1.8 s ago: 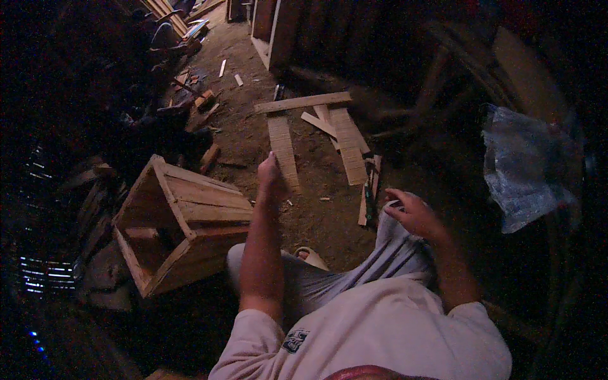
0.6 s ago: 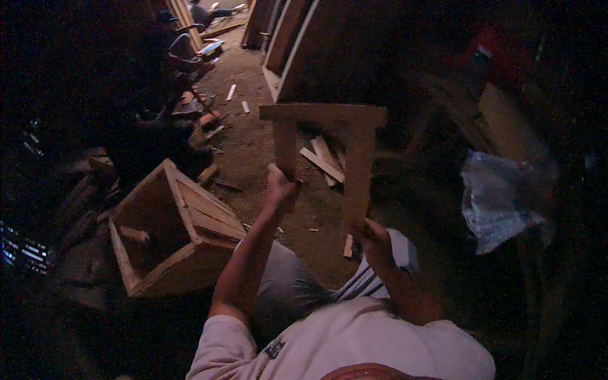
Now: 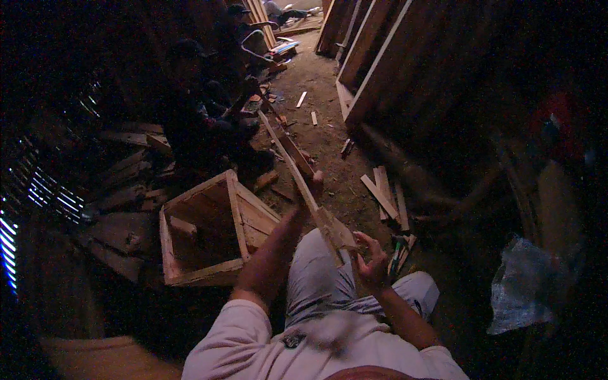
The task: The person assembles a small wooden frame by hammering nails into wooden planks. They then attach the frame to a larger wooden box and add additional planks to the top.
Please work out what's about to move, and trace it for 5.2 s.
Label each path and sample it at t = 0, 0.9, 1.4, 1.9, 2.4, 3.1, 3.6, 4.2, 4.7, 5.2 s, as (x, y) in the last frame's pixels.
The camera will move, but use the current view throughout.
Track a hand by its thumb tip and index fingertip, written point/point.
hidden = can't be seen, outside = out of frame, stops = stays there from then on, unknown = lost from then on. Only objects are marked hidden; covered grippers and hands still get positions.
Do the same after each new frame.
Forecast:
small U-shaped wooden frame: (302, 185) (227, 213) (235, 214) (233, 211) (234, 209) (243, 198) stops
left hand: (310, 178)/(295, 160) (173, 201)/(172, 182) (184, 206)/(185, 187) (185, 203)/(183, 183) (188, 204)/(186, 183) (194, 192)/(194, 172) (196, 196)/(196, 174) (195, 196)/(201, 172) (197, 197)/(202, 179) (198, 185)/(200, 173)
right hand: (350, 254)/(357, 240) (388, 266)/(389, 256) (274, 255)/(266, 235) (249, 271)/(233, 232) (255, 259)/(236, 233) (257, 245)/(242, 220) (255, 248)/(242, 221) (256, 247)/(247, 220) (257, 247)/(250, 220) (261, 243)/(249, 217)

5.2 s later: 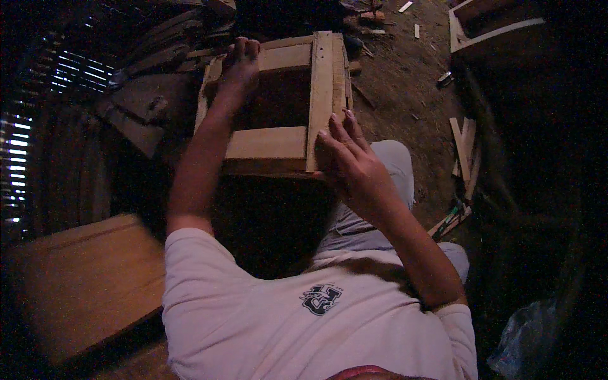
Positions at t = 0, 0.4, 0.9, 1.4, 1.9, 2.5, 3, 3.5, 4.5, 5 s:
small U-shaped wooden frame: (321, 97) (322, 93) (326, 96) (325, 95) (334, 85) (333, 86) (335, 84) (335, 83) (341, 82) (341, 83)
left hand: (249, 61)/(256, 46) (250, 58)/(254, 42) (251, 72)/(257, 46) (256, 72)/(262, 50) (253, 73)/(242, 40) (231, 77)/(229, 55) (236, 74)/(231, 54) (219, 114)/(218, 107) (211, 94)/(206, 98) (228, 89)/(217, 92)
right hand: (326, 172)/(324, 130) (328, 168)/(326, 130) (334, 172)/(333, 134) (336, 167)/(334, 133) (347, 158)/(340, 122) (337, 161)/(338, 124) (342, 157)/(340, 123) (345, 156)/(341, 122) (351, 150)/(347, 122) (351, 154)/(349, 122)

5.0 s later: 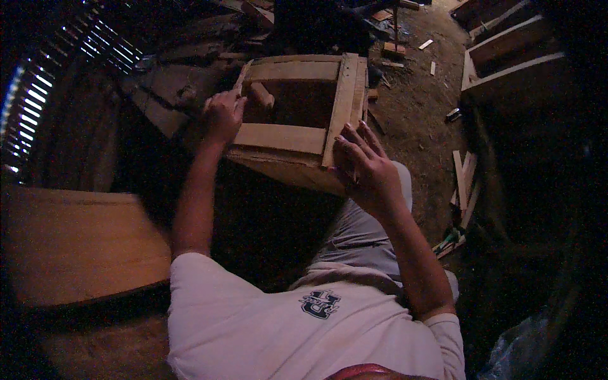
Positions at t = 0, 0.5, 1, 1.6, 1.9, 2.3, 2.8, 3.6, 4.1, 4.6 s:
small U-shaped wooden frame: (343, 104) (342, 109) (342, 109) (373, 117) (371, 94) stops
large wooden box: (295, 119) (295, 119) (295, 119) (327, 148) (327, 134) stops
green-handled claw hammer: (446, 242) (446, 242) (439, 236) (466, 244) (481, 202) (429, 166) (431, 151) (392, 167) (384, 161) (295, 102)
left hand: (245, 96)/(235, 97) (255, 106)/(252, 87) (269, 165)/(268, 132) (338, 185)/(327, 146) (349, 181)/(332, 136) (347, 179)/(340, 133) (351, 180)/(342, 134) (327, 152)/(316, 160) (324, 151)/(314, 154) (272, 120)/(256, 98)
right hand: (342, 168)/(344, 139) (433, 182)/(441, 176) (412, 246)/(419, 247) (449, 258)/(451, 255) (471, 246)/(484, 223) (442, 214)/(440, 181) (446, 210)/(449, 178) (421, 225)/(416, 195) (412, 222)/(413, 191) (355, 140)/(351, 125)

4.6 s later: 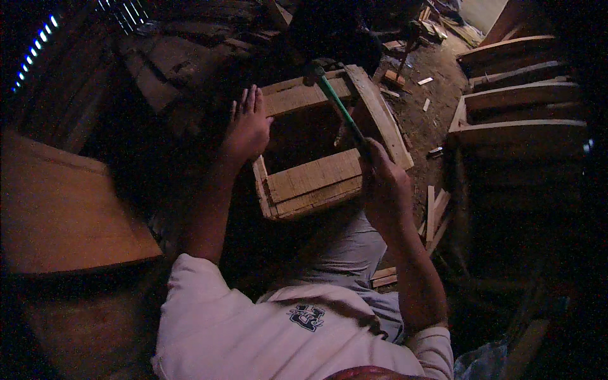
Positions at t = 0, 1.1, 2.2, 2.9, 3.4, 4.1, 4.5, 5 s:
small U-shaped wooden frame: (382, 112) (382, 112) (382, 112) (382, 112) (382, 112) (381, 119) (389, 127) (394, 140)
large wooden box: (325, 142) (325, 142) (325, 142) (325, 142) (325, 142) (329, 153) (333, 160) (331, 159)
green-handled claw hammer: (340, 106) (391, 94) (292, 119) (341, 90) (472, 286) (459, 238) (405, 205) (346, 136)
left hand: (268, 118)/(255, 89) (265, 116)/(252, 88) (272, 125)/(261, 110) (271, 124)/(260, 111) (316, 175)/(311, 147) (317, 205)/(315, 162) (324, 212)/(282, 164) (323, 224)/(297, 188)
right hand: (367, 161)/(366, 144) (401, 131)/(402, 129) (332, 158)/(334, 152) (382, 171)/(383, 160) (457, 308)/(464, 310) (452, 282)/(451, 276) (423, 257)/(423, 246) (409, 252)/(409, 236)

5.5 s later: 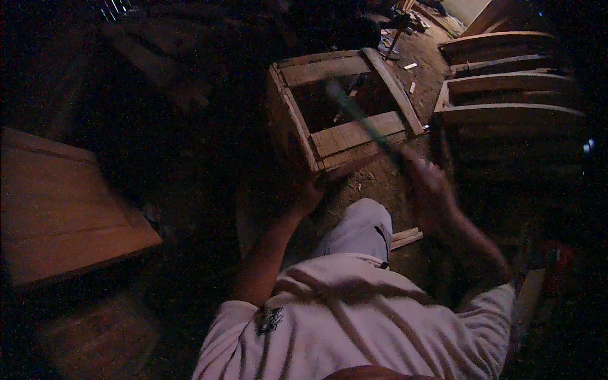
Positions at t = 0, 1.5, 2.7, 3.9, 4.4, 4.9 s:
green-handled claw hammer: (362, 120) (375, 263) (371, 311) stops
darker narrow wooden plank: (431, 204) (431, 204) (431, 204) (396, 239) (337, 237) (212, 227)
pale narrow wooden plank: (429, 172) (429, 172) (375, 226) (358, 242) stops
left hand: (331, 180)/(303, 153) (257, 238)/(218, 204) (228, 270)/(191, 238) (233, 279)/(196, 251) (237, 273)/(223, 251) (195, 293)/(185, 283)
right hand: (393, 187)/(388, 166) (363, 291)/(372, 285) (356, 248)/(355, 245) (384, 266)/(392, 257) (338, 298)/(346, 284) (241, 277)/(227, 268)

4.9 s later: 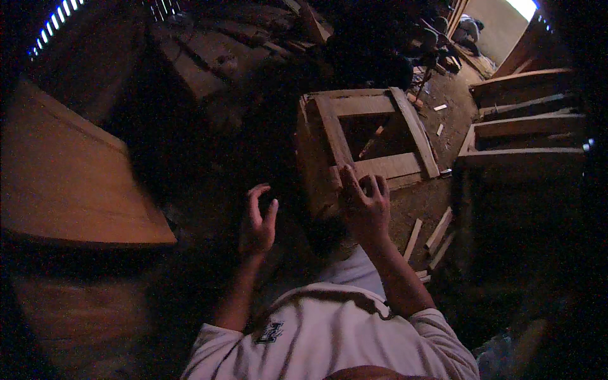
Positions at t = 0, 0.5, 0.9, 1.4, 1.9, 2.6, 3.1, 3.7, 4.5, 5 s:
darker narrow wooden plank: (334, 135) (343, 112) (344, 122) (341, 111) (341, 112) (335, 111) (270, 119) (280, 134) (294, 125) (299, 119)
pale narrow wooden plank: (412, 239) (412, 239) (412, 239) (412, 239) (412, 239) (412, 239) (412, 239) (419, 231) (364, 103) (364, 101)
left hand: (276, 199)/(267, 186) (317, 106)/(308, 96) (334, 89)/(326, 82) (324, 78)/(320, 73) (319, 77)/(315, 73) (313, 82)/(310, 76) (280, 68)/(282, 67) (284, 94)/(286, 85) (288, 80)/(287, 78) (300, 90)/(300, 78)
right hand: (349, 189)/(350, 163) (363, 178)/(366, 153) (379, 179)/(374, 152) (365, 177)/(364, 150) (360, 174)/(360, 149) (362, 171)/(357, 147) (409, 230)/(415, 225) (410, 249)/(415, 251) (388, 130)/(391, 119) (394, 121)/(399, 122)

